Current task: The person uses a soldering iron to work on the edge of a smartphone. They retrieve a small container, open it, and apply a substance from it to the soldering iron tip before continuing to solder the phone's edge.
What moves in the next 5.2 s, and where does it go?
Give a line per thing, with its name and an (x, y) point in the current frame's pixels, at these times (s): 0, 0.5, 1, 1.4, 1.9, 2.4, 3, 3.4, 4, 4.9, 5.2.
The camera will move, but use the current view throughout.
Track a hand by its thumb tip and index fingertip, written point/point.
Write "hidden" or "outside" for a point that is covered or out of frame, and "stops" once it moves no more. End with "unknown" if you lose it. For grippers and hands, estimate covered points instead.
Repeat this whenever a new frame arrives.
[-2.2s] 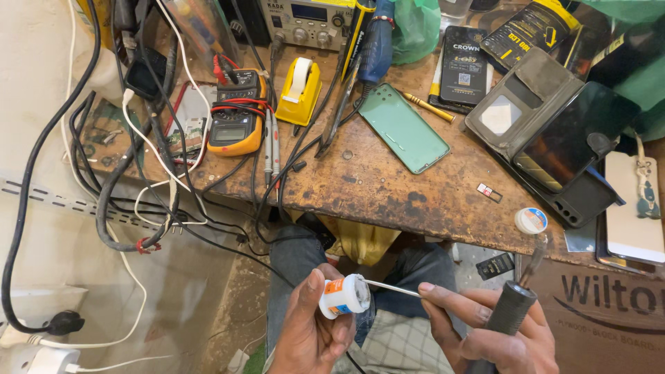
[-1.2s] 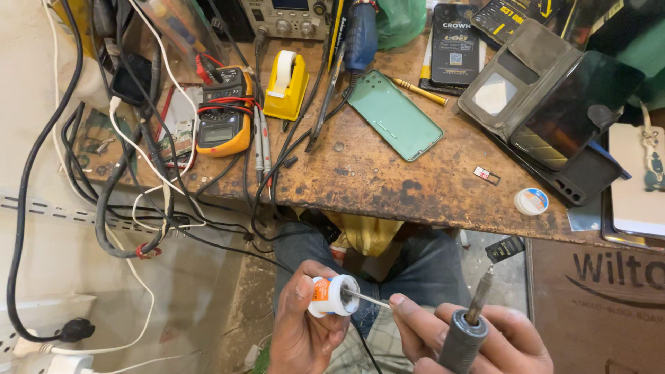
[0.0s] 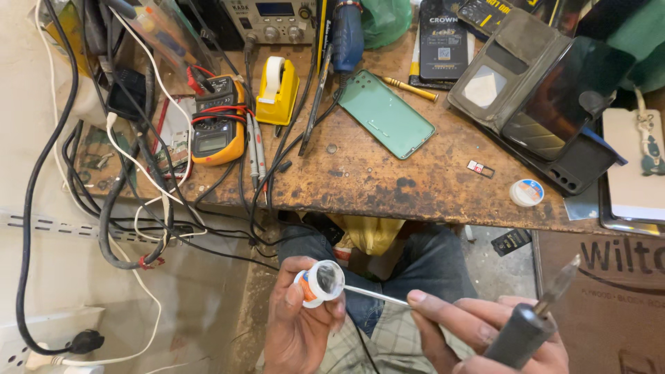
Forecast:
small white solder paste jar: (320, 283) (436, 175) (429, 173) stops
metal tweezers: (397, 301) (557, 262) (501, 264) (470, 275) (408, 226) (386, 212) (384, 212) (384, 211) (382, 212) (383, 211) (388, 212)
soldering iron with dark grey handle: (516, 341) outside (611, 304) (579, 307) (458, 285) (423, 265) (417, 262) (417, 263) (413, 265) (413, 264) (417, 268)
dark smartphone without back cover: (316, 103) (316, 103) (316, 103) (317, 142) (343, 195) stops
left hand: (288, 290)/(309, 268) (440, 194)/(429, 159) (329, 115)/(287, 90) (312, 164)/(301, 148) (336, 209)/(327, 193) stops
right hand: (422, 302)/(438, 332) (609, 309)/(538, 262) (513, 287)/(516, 277) (477, 288)/(489, 279) (429, 253)/(462, 255) (400, 232)/(427, 236) (395, 231)/(422, 234) (393, 231)/(422, 235) (391, 231)/(414, 240) (390, 230)/(415, 239) (398, 233)/(423, 243)

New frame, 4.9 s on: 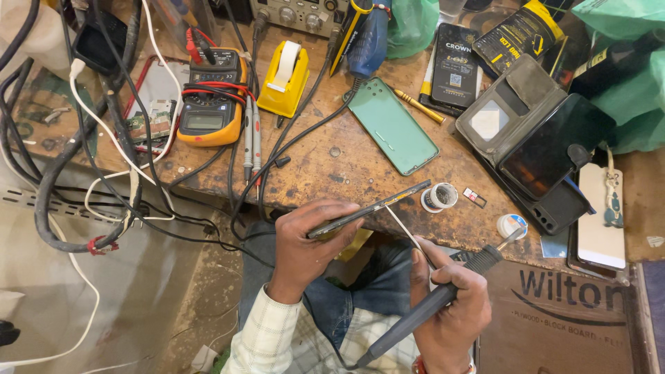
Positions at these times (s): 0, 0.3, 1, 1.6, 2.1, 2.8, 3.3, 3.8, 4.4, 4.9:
metal tweezers: (412, 237) (415, 238) (467, 197) (469, 190) (471, 184) stops
soldering iron with dark grey handle: (437, 297) (439, 301) (484, 241) (497, 201) (460, 236) (470, 236) (439, 242) (446, 247) stops
dark smartphone without back cover: (369, 210) (368, 209) (371, 210) (360, 180) (374, 180) stops
left hand: (358, 223)/(353, 205) (358, 223)/(351, 203) (360, 223)/(354, 205) (351, 196)/(343, 180) (361, 207)/(357, 186) (365, 212)/(364, 190) (362, 209)/(360, 187) stops
right hand: (415, 257)/(444, 272) (421, 261)/(448, 276) (470, 210)/(491, 222) (446, 184)/(454, 167) (433, 226)/(444, 214) (446, 215)/(447, 213) (417, 223)/(436, 211) (414, 223)/(427, 211) stops

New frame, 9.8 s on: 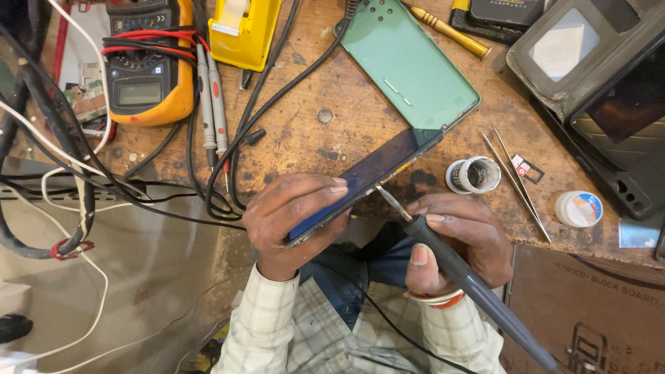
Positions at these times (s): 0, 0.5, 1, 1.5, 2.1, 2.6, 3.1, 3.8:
metal tweezers: (516, 185) (516, 185) (516, 185) (516, 185) (504, 171) (497, 239) (412, 207) (416, 207)
soldering iron with dark grey handle: (467, 278) (468, 280) (468, 296) (415, 298) (521, 239) (532, 333) (458, 303) (465, 303)
dark smartphone without back cover: (364, 183) (363, 183) (357, 190) (355, 196) stops
left hand: (348, 208)/(339, 190) (348, 208)/(339, 188) (341, 201)/(332, 191) (340, 210)/(331, 199) stops
right hand: (421, 238)/(437, 217) (420, 240)/(439, 218) (438, 267)/(482, 253) (401, 267)/(436, 254) (503, 201)/(536, 198) (490, 266)/(541, 297) (418, 249)/(460, 269) (426, 249)/(469, 272)

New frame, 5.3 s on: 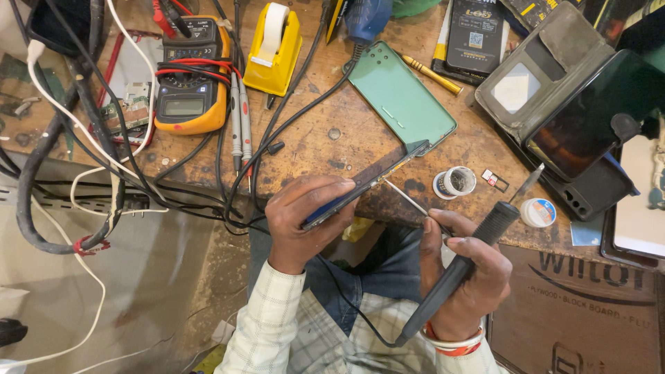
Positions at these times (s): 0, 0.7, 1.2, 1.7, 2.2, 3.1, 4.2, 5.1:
metal tweezers: (414, 203) (414, 202) (419, 205) (412, 206) (413, 204) (491, 174) (484, 183) (484, 183)
soldering iron with dark grey handle: (459, 267) (451, 256) (461, 256) (450, 263) (444, 262) (494, 219) (442, 251) (447, 251)
right hand: (427, 225)/(467, 242) (426, 224)/(452, 228) (429, 230)/(463, 227) (424, 232)/(448, 235) (422, 225)/(445, 232) (490, 199)/(508, 205) (407, 215)/(431, 206) (419, 227)/(438, 205)

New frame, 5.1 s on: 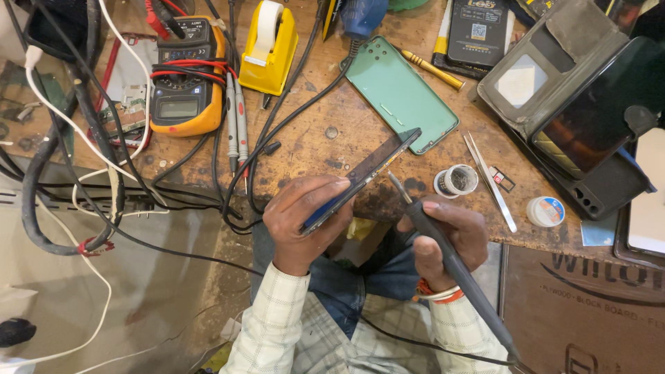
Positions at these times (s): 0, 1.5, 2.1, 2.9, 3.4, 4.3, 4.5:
soldering iron with dark grey handle: (448, 256) (462, 259) (461, 259) (459, 255) (460, 241) (457, 241) (465, 241)
right hand: (419, 231)/(439, 207) (409, 221)/(427, 206) (409, 220)/(426, 207) (410, 217)/(431, 203) (416, 209)/(432, 198) (415, 214)/(432, 201) (425, 214)/(445, 200)

